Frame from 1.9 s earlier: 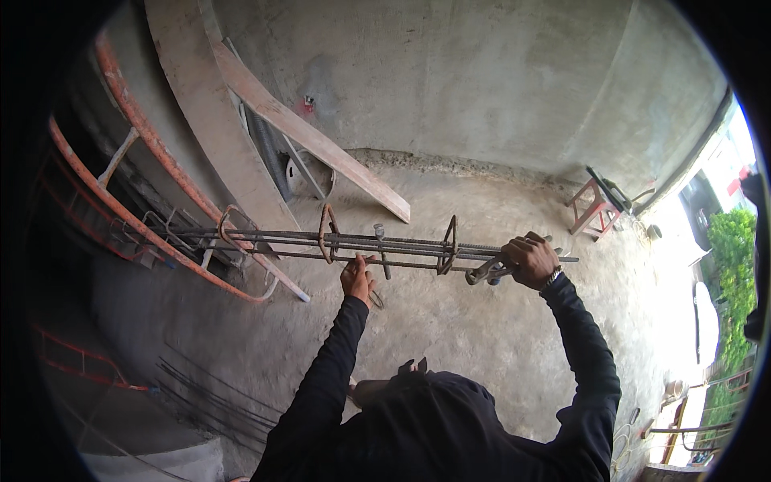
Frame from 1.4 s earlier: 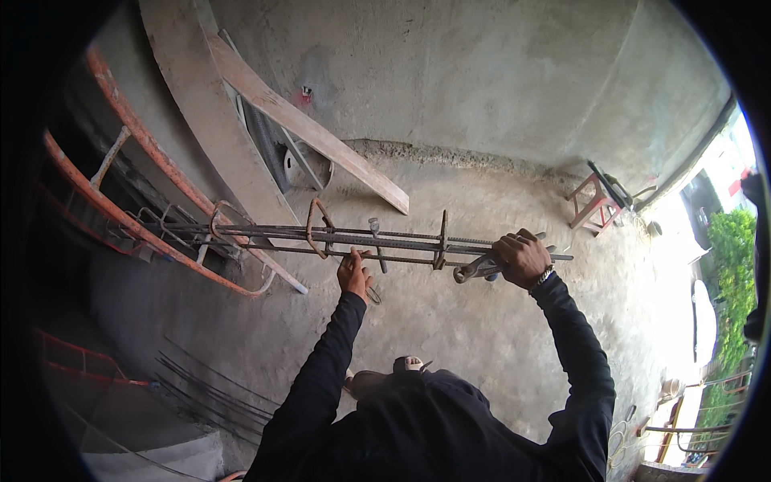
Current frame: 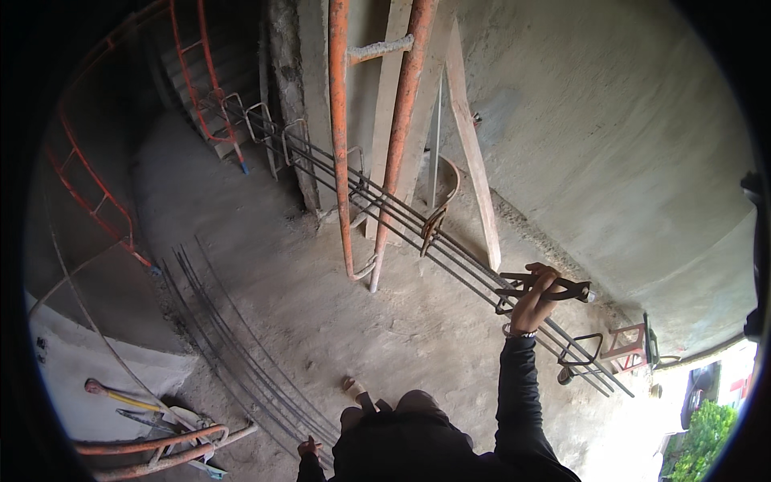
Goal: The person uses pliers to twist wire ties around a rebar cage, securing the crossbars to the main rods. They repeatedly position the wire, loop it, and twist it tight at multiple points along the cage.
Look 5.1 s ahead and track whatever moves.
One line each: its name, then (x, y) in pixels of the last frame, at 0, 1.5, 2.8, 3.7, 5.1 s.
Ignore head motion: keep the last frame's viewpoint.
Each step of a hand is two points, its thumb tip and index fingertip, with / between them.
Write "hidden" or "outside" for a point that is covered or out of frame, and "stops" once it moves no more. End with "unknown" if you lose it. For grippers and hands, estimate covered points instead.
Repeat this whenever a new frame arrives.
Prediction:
long-handled steel pliers: (548, 287) (540, 331) stops
thin looped tie wire: hidden (388, 279) (377, 260) (380, 240) (403, 236)
left hand: (308, 432)/(312, 442) (386, 283)/(386, 293) (380, 254)/(385, 267) (381, 238)/(388, 252) (398, 230)/(406, 247)
right hand: (556, 277)/(542, 273) (540, 328)/(559, 337) (390, 308)/(400, 306) (394, 315)/(402, 311) (357, 337)/(356, 345)

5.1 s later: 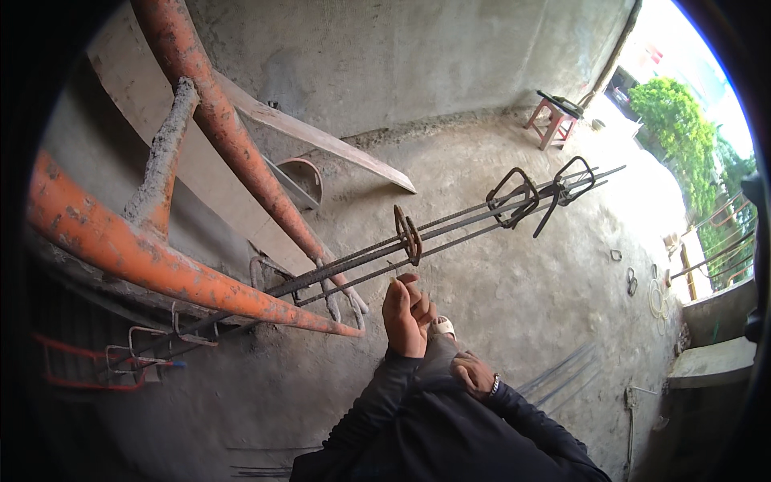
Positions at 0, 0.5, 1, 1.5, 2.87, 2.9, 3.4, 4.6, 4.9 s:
thin looped tie wire: (399, 278) (396, 296) (396, 277) hidden (407, 276) (407, 276) (408, 265) (368, 310) (368, 336)
left hand: (390, 281)/(411, 281) (383, 277)/(404, 291) (393, 265)/(405, 266) (398, 258)/(404, 257) (415, 276)/(414, 267) (415, 277)/(414, 267) (412, 268)/(409, 251) (403, 269)/(408, 251) (407, 275)/(406, 258)
right hand: (455, 371)/(457, 373) (444, 372)/(443, 371) (444, 353)/(446, 350) (446, 251)/(448, 225) (407, 207)/(406, 199) (407, 206)/(405, 200) (410, 188)/(407, 184) (439, 253)/(437, 249) (437, 261)/(428, 255)

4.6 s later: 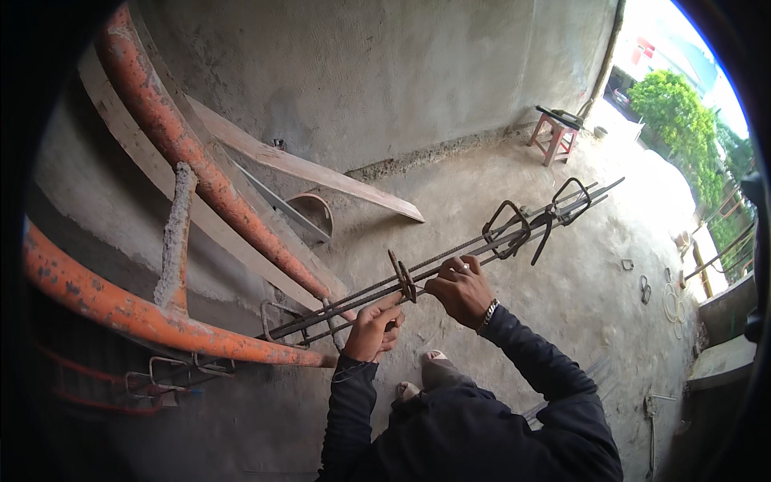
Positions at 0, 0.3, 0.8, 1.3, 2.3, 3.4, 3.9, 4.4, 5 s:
thin looped tie wire: (369, 346) (369, 370) (383, 377) (379, 373) (391, 346) (400, 296) (421, 229) (426, 217) (433, 210)
left hand: (399, 309)/(405, 290) (403, 314)/(403, 296) (406, 320)/(408, 304) (409, 318)/(412, 303) (395, 337)/(409, 319) (393, 288)/(396, 296) (424, 257)/(417, 262) (399, 292)/(386, 279) (410, 283)/(406, 282)
right hand: (433, 291)/(432, 287) (434, 298)/(424, 293) (430, 286)/(436, 276) (420, 277)/(414, 280) (427, 287)/(411, 275) (414, 281)/(411, 276) (435, 292)/(423, 286) (424, 268)/(414, 265) (428, 269)/(433, 264)

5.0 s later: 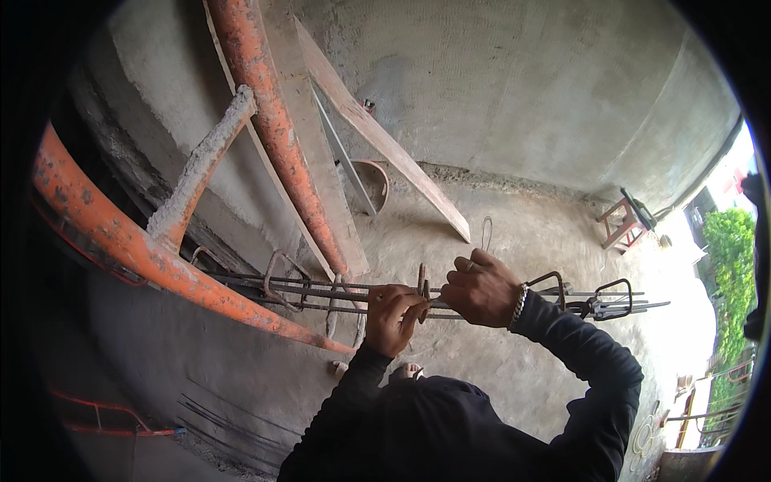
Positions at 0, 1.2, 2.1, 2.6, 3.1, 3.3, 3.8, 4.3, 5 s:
long-handled steel pliers: (575, 308) (575, 308) (599, 312) (662, 300) (492, 330) (484, 351) (465, 356) (474, 349) (469, 361)
thin looped tie wire: (484, 247) (444, 299) hidden hidden (430, 319) (424, 323) (424, 320) (476, 317) (490, 342)
left hand: (426, 305)/(422, 302) (416, 324)/(422, 292) (428, 313)/(418, 309) (432, 316)/(431, 310) (432, 360)/(443, 341) (427, 355)/(429, 337) (403, 335)/(415, 313) (409, 353)/(427, 344) (462, 308)/(478, 310)
right hand: (450, 301)/(457, 298) (467, 317)/(495, 278) (586, 328)/(587, 332) (666, 322)/(657, 297) (506, 355)/(507, 347) (501, 371)/(500, 365) (479, 379)/(476, 375) (489, 387)/(474, 379) (489, 404)/(487, 382)

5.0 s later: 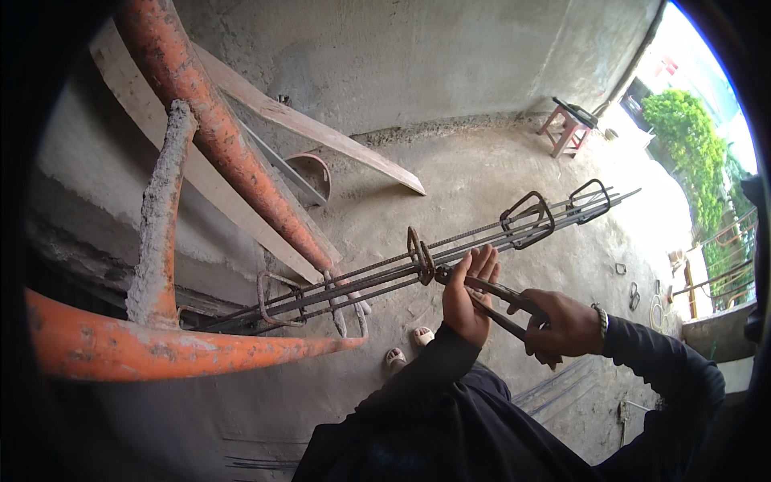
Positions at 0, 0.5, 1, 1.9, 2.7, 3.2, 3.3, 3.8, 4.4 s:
long-handled steel pliers: (494, 301) (499, 294) (503, 296) (497, 256) (415, 211) (465, 216) (490, 237) (463, 225) (478, 245)
thin looped tie wire: (504, 277) (518, 290) hidden hidden (402, 197) hidden hidden hidden (495, 244)
left hand: (463, 255)/(477, 251) (465, 249)/(463, 273) (473, 250)/(468, 275) (465, 244)/(484, 243) (436, 285)/(397, 283) (429, 287)/(397, 276) (425, 287)/(396, 275) (410, 290)/(393, 268) (410, 289)/(395, 271)
right hand: (529, 333)/(518, 314) (526, 334)/(538, 306) (528, 340)/(538, 320) (524, 241)/(536, 233) (406, 171)/(398, 155) (490, 198)/(490, 180) (527, 257)/(545, 242) (489, 210)/(480, 192) (519, 225)/(510, 211)

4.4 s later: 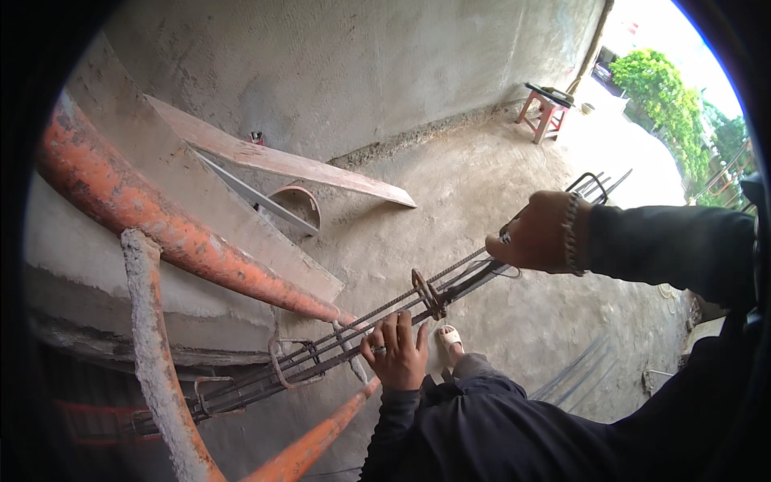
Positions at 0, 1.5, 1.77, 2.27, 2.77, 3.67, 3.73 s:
long-handled steel pliers: (484, 272) (435, 235) (492, 274) (503, 329) (504, 314) (504, 321) (504, 322)
thin looped tie wire: (504, 274) (416, 225) (488, 290) hidden hidden hidden hidden
left hand: (422, 326)/(404, 313) (443, 317)/(404, 323) (443, 322)/(407, 324) (438, 330)/(403, 319) stops
right hand: (525, 249)/(514, 237) (428, 188)/(424, 177) (539, 275)/(549, 249) (538, 362)/(562, 348) (546, 342)/(532, 307) (541, 341)/(549, 349) (537, 337)/(547, 350)

